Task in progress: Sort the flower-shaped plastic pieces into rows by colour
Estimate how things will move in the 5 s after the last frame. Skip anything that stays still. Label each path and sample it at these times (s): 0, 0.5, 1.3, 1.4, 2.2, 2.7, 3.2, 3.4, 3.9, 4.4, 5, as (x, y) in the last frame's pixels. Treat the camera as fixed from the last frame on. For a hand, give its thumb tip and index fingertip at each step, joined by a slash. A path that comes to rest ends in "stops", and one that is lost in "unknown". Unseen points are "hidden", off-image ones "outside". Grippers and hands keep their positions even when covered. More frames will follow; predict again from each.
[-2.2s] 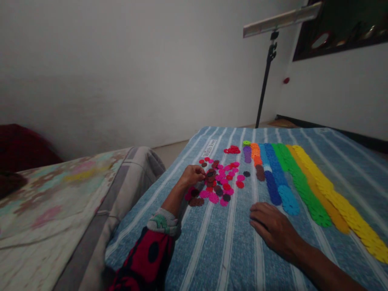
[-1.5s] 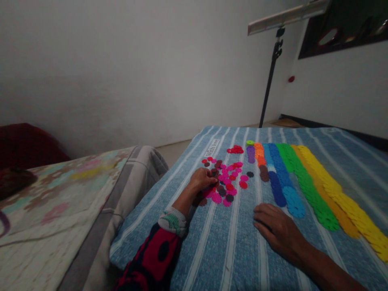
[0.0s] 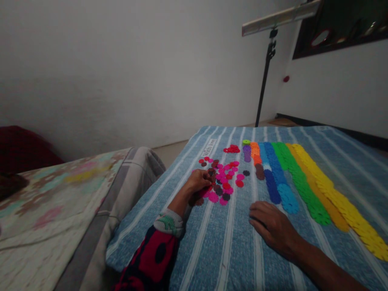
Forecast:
brown flower-shaped plastic piece: (207, 177) (204, 179) (258, 171) (259, 171) (260, 174) (261, 178) stops
left hand: (210, 184)/(210, 183) (207, 182)/(207, 180) (252, 177)/(258, 178) (255, 177)/(261, 178) (258, 179)/(258, 176) (258, 178)/(260, 176) (227, 171)/(228, 169) (206, 177)/(205, 178) (195, 193)/(198, 190) (193, 198)/(196, 193) (191, 199)/(194, 193)

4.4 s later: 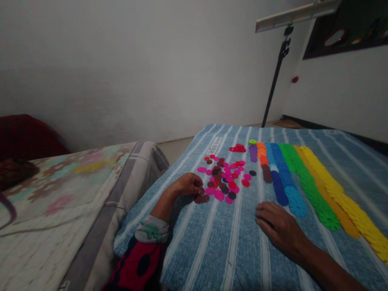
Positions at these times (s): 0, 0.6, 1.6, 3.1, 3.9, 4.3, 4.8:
brown flower-shaped plastic piece: (201, 191) (199, 189) (201, 184) (269, 175) (268, 178) stops
left hand: (198, 194)/(201, 190) (196, 195)/(199, 190) (200, 188)/(202, 186) (265, 179)/(271, 181) (262, 179)/(263, 179) (255, 176)/(257, 176) (205, 188)/(206, 190)

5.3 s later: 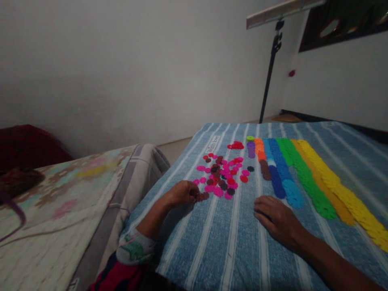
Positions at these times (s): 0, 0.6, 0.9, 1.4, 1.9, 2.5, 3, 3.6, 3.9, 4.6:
brown flower-shaped plastic piece: (198, 197) (198, 197) (198, 197) (200, 192) (257, 180) (263, 175) (266, 177) stops
brown flower-shaped plastic piece: (205, 196) (205, 196) (205, 196) (205, 196) (205, 196) (205, 196) (205, 196) (205, 196) (203, 195) (206, 180)
left hand: (193, 201)/(194, 203) (195, 200)/(198, 201) (197, 201)/(197, 202) (200, 199)/(197, 196) (256, 184)/(253, 181) (262, 178)/(262, 177) (263, 179)/(263, 179) (207, 189)/(207, 191) (205, 197)/(201, 198) (209, 183)/(205, 181)

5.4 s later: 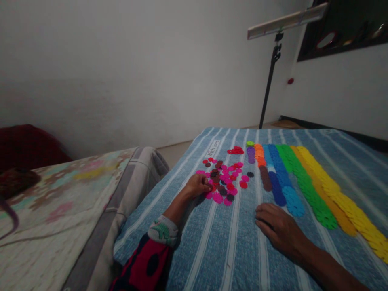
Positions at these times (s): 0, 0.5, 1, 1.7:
brown flower-shaped plastic piece: (207, 186) (227, 179) (266, 182) (266, 188)
left hand: (211, 191)/(207, 186) (229, 184)/(225, 181) (265, 188)/(266, 186) (263, 189)/(265, 190)

